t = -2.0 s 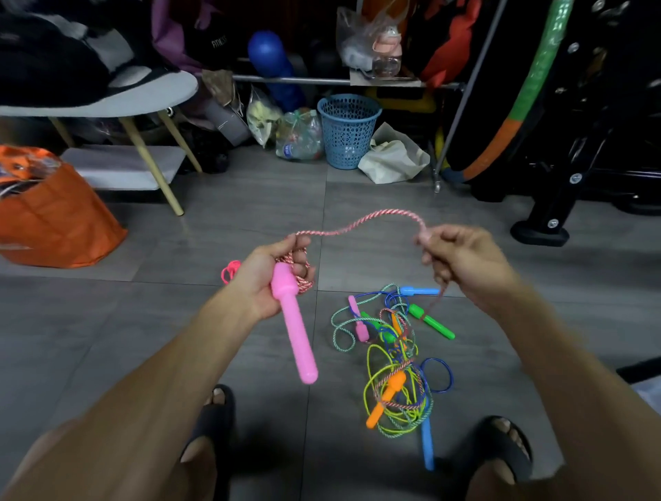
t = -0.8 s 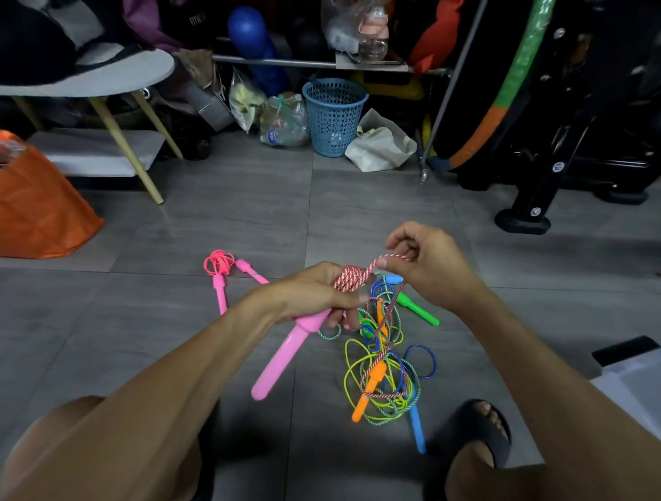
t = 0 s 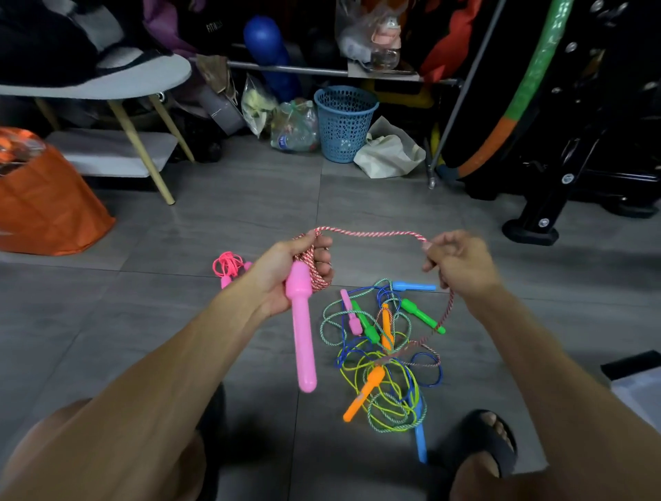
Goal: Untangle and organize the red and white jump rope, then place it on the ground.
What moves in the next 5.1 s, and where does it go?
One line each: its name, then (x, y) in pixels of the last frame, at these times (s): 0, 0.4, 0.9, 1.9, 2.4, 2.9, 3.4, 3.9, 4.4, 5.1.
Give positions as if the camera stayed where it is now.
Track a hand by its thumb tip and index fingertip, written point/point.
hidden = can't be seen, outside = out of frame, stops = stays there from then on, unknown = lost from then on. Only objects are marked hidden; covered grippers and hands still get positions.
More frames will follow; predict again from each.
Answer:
red and white jump rope with pink handles: (308, 263) (320, 255) (313, 248) (331, 271) (295, 243) (328, 252) (345, 297) (320, 259) (300, 250) (297, 244)
left hand: (319, 234)/(334, 244) (332, 238)/(343, 229) (330, 249)/(333, 242) (340, 238)/(374, 246) (291, 208)/(311, 206) (341, 253)/(350, 241) (366, 284)/(371, 302) (332, 237)/(359, 235) (310, 229)/(319, 220) (310, 232)/(312, 216)
right hand: (423, 246)/(425, 246) (389, 278)/(391, 288) (378, 306)/(384, 318) (378, 267)/(387, 265) (403, 267)/(404, 278) (344, 318)/(353, 334) (381, 265)/(389, 259) (399, 291)/(402, 285) (400, 278)/(408, 295) (389, 298)/(393, 299)

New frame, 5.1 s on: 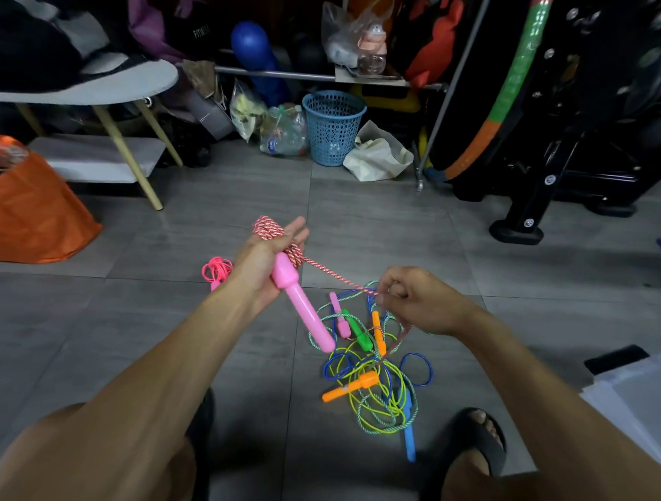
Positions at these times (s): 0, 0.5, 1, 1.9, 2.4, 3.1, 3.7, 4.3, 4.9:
red and white jump rope with pink handles: (283, 248) (345, 298) (314, 265) (306, 256) (312, 259) (327, 289) (313, 268) (313, 258) (328, 267)
left hand: (296, 236)/(298, 219) (356, 271)/(359, 317) (321, 239)/(354, 245) (306, 225)/(339, 231) (330, 253)/(335, 246) (352, 281)/(371, 285) (321, 240)/(337, 254) (321, 233)/(341, 225) (346, 277)/(330, 291)
right hand: (375, 300)/(379, 300) (359, 272)/(360, 272) (388, 310)/(387, 306) (403, 271)/(394, 277) (350, 313)/(326, 303) (372, 276)/(378, 271) (400, 240)/(390, 256) (397, 283)/(390, 290) (377, 286)/(372, 266)

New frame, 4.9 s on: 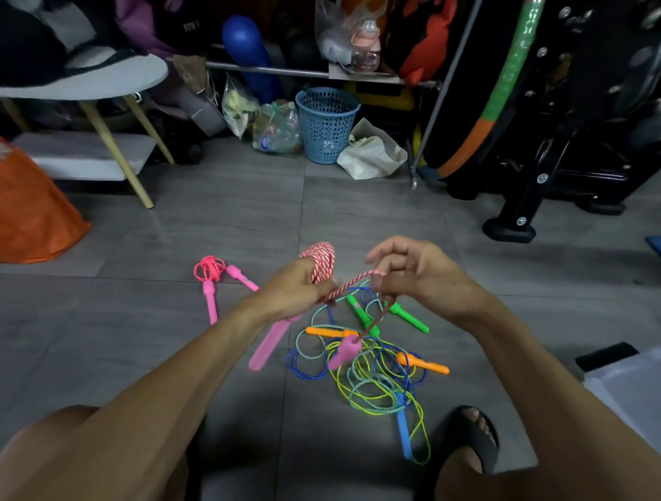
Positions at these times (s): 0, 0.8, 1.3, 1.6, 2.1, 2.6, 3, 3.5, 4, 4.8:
red and white jump rope with pink handles: (321, 267) (339, 293) (346, 289) (353, 299) (349, 320) (353, 316) (355, 311) (356, 312) (357, 301) (348, 274)
left hand: (340, 277)/(323, 291) (347, 318)/(351, 315) (352, 306)/(360, 299) (339, 304)/(343, 297) (342, 314)/(335, 322) (348, 311)/(346, 313) (350, 308)/(351, 310) (350, 308)/(354, 313) (350, 295)/(358, 293) (351, 269)/(335, 271)
right hand: (371, 286)/(365, 267) (366, 307)/(340, 275) (362, 288)/(362, 292) (364, 284)/(362, 293) (396, 280)/(382, 267) (413, 278)/(411, 287) (419, 274)/(411, 260) (401, 246)/(397, 257) (385, 256)/(379, 267) (383, 240)/(340, 273)

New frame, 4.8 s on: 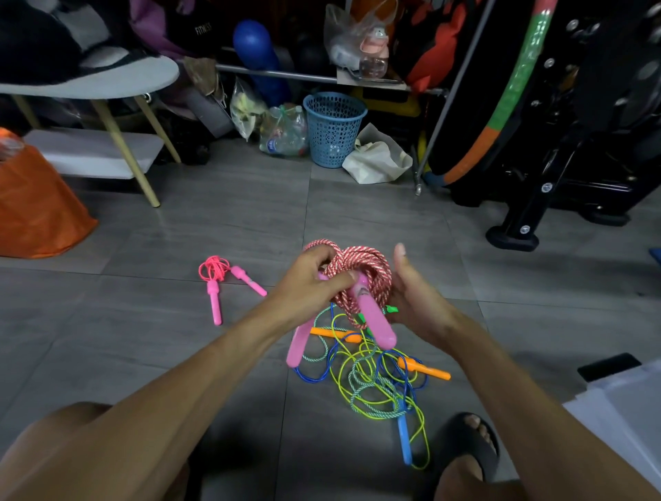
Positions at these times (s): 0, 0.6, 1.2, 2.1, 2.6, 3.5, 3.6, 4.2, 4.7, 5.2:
red and white jump rope with pink handles: (356, 277) (317, 270) (336, 292) (358, 290) (353, 278) (319, 254) (316, 247) (326, 262) (203, 261) (169, 300)
left hand: (358, 273)/(344, 274) (320, 264)/(314, 276) (345, 294)/(336, 298) (358, 294)/(352, 277) (355, 271)/(350, 262) (311, 245)/(307, 247) (308, 239)/(305, 242) (318, 271)/(316, 274) (196, 289)/(194, 282) (168, 329)/(158, 320)
right hand: (391, 244)/(347, 276) (387, 288)/(377, 269) (398, 242)/(398, 248) (411, 254)/(410, 242) (373, 286)/(363, 290) (414, 292)/(402, 255) (410, 296)/(396, 250) (343, 252)/(334, 260) (213, 248)/(214, 260) (174, 289)/(178, 296)

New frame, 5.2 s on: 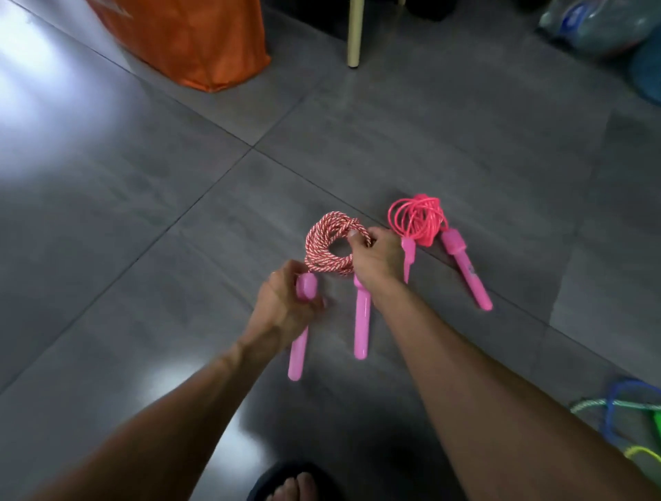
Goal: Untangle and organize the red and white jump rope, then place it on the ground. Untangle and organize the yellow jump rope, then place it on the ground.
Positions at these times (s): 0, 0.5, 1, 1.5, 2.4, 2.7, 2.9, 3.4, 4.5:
yellow jump rope with orange handles: (640, 452) (640, 452) (640, 452) (640, 452) outside hidden hidden hidden hidden
left hand: (323, 301)/(312, 274) (336, 328)/(332, 304) outside/(603, 496) (621, 491)/(630, 453) unknown
right hand: (353, 230)/(354, 246) (374, 244)/(389, 232) outside outside unknown

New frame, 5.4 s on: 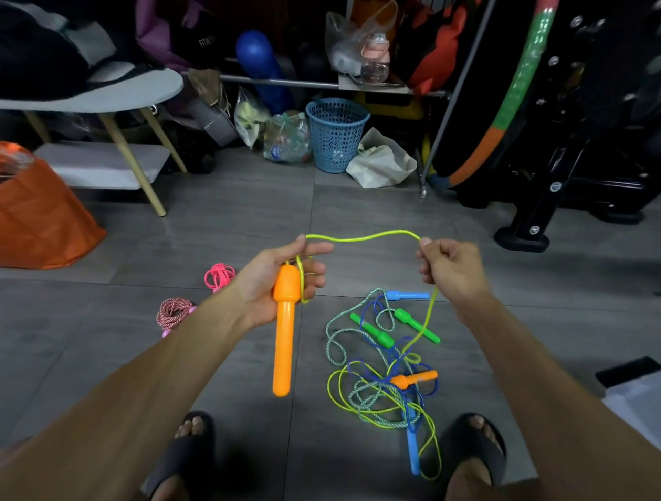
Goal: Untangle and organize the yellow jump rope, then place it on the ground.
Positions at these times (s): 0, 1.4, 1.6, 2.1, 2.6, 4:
yellow jump rope with orange handles: (302, 274) (300, 261) (287, 257) (315, 273) (313, 262) (310, 278)
left hand: (310, 238)/(335, 248) (314, 227)/(321, 243) (297, 223)/(304, 236) (331, 253)/(337, 268) (331, 248)/(329, 225) (323, 253)/(327, 267)
right hand: (423, 238)/(416, 257) (400, 290)/(405, 282) (409, 271)/(418, 267) (403, 260)/(403, 276) (344, 304)/(349, 316) (416, 246)/(414, 250)

